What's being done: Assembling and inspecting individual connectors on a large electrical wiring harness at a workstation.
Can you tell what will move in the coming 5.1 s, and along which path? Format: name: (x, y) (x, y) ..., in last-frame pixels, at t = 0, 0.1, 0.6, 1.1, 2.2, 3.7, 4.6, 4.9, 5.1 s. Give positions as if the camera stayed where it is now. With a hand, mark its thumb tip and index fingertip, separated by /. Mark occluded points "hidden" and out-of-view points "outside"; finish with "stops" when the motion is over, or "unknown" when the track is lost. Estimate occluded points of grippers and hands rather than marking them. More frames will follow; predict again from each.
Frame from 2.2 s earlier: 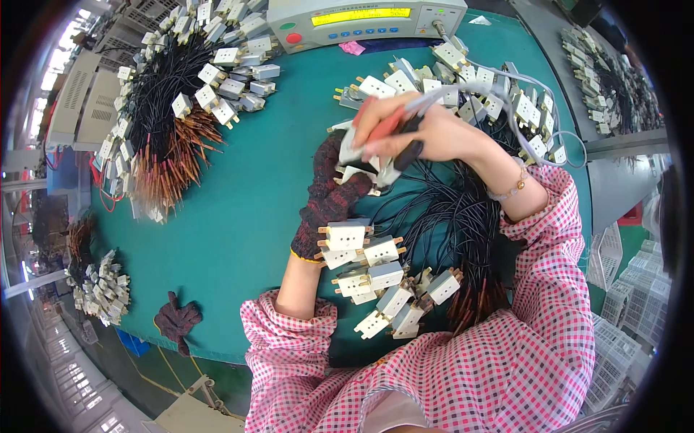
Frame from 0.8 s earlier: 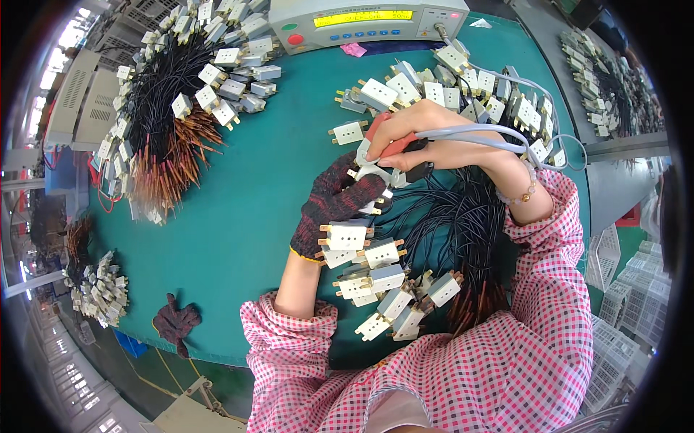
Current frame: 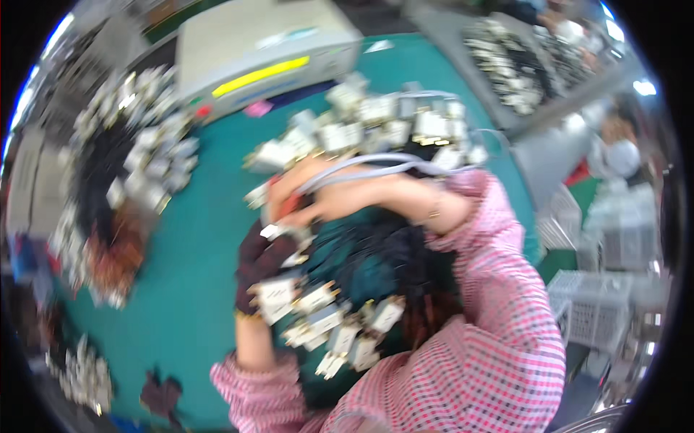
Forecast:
red and black test clips: (286, 204) (278, 208) (290, 185) (297, 174) (302, 201) (298, 205) stops
white and gray wired connector: (282, 233) (279, 239) (281, 264) (296, 280) stops
white and gray wired connector: hidden hidden hidden (291, 209) (279, 235) (290, 230) stops
left hand: (290, 238)/(293, 213) (281, 243)/(285, 218) (261, 256)/(277, 239) (286, 234)/(262, 206) (292, 243)/(287, 209) (308, 244)/(292, 207) (304, 246)/(294, 211) (299, 244)/(292, 211) (298, 244)/(291, 210)
right hand: (291, 228)/(282, 223) (280, 235)/(274, 229) (283, 204)/(276, 198) (281, 177)/(274, 171) (298, 210)/(287, 200) (293, 222)/(285, 212) stops

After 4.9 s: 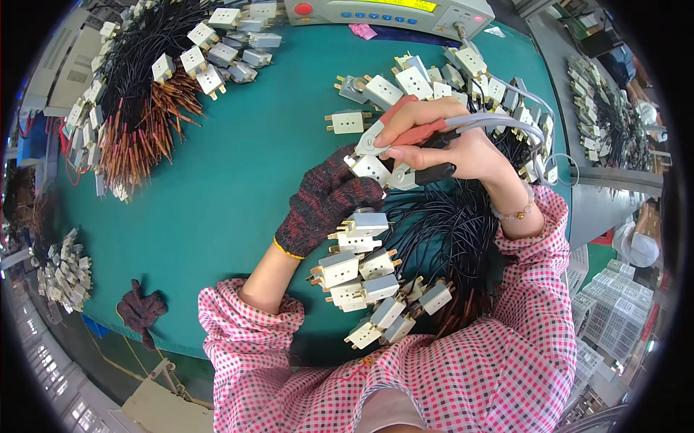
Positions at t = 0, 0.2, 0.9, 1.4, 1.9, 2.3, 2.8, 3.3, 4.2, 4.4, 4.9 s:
red and black test clips: (403, 146) (404, 148) (400, 154) (423, 89) (403, 129) (387, 140) (385, 137) (387, 132) (508, 79) (463, 91) (397, 141)
white and gray wired connector: (370, 170) (370, 171) (368, 166) (336, 234) stops
white and gray wired connector: (347, 122) (347, 122) (347, 122) (347, 122) (335, 152) (338, 157) (341, 156) (340, 156) (438, 179) (401, 167) (340, 170)
left hand: (375, 186)/(374, 148) (374, 185)/(373, 146) (368, 179)/(364, 149) (345, 148)/(332, 126) (330, 170)/(329, 136) (327, 172)/(334, 149) (332, 174)/(332, 142) (330, 160)/(335, 133) (421, 198)/(432, 159) (413, 193)/(413, 146) (348, 171)/(346, 137)
right hand: (396, 160)/(387, 146) (394, 162)/(385, 147) (390, 171)/(377, 155) (408, 78)/(404, 67) (394, 123)/(384, 107) (378, 153)/(363, 133) (371, 149)/(360, 133) (379, 136)/(366, 121) (503, 57)/(486, 39) (456, 70)/(437, 59) (381, 151)/(372, 135)

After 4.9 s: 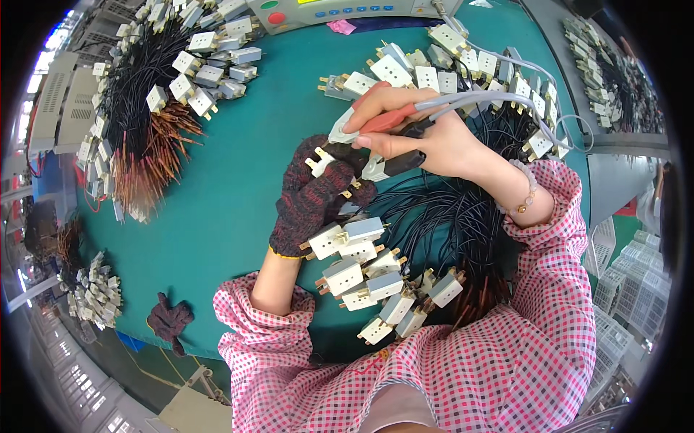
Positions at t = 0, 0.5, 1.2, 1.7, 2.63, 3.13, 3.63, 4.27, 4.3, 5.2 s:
red and black test clips: (380, 135) (378, 142) (375, 138) (376, 139) (378, 141) (375, 146) (401, 83) (390, 77) (390, 76) (388, 113)
white and gray wired connector: (332, 171) (342, 166) (342, 165) (340, 165) (341, 166) (342, 167) (345, 182) stops
white and gray wired connector: (360, 84) (360, 84) (360, 84) (360, 84) (360, 84) (360, 84) (360, 84) (368, 98) (364, 101) (340, 137)
left hand: (340, 171)/(337, 138) (340, 176)/(340, 137) (339, 171)/(335, 133) (336, 172)/(333, 132) (339, 180)/(337, 135) (340, 177)/(337, 135) (359, 130)/(368, 114) (326, 181)/(347, 159) (324, 179)/(346, 156) (336, 154)/(341, 146)

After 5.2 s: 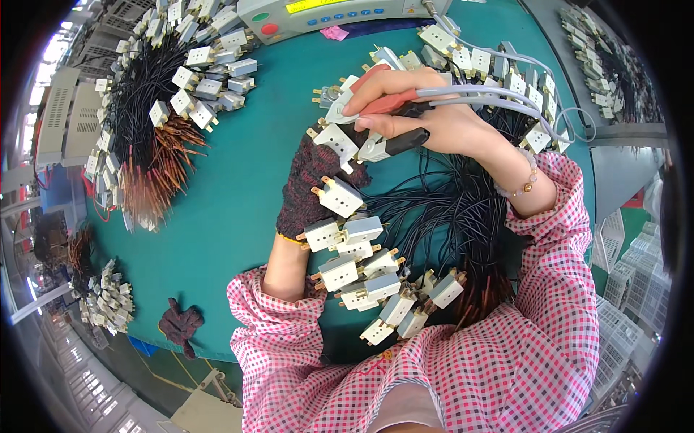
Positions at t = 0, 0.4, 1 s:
left hand: (334, 160)/(339, 151) (326, 156)/(337, 139) (328, 148)/(339, 131)

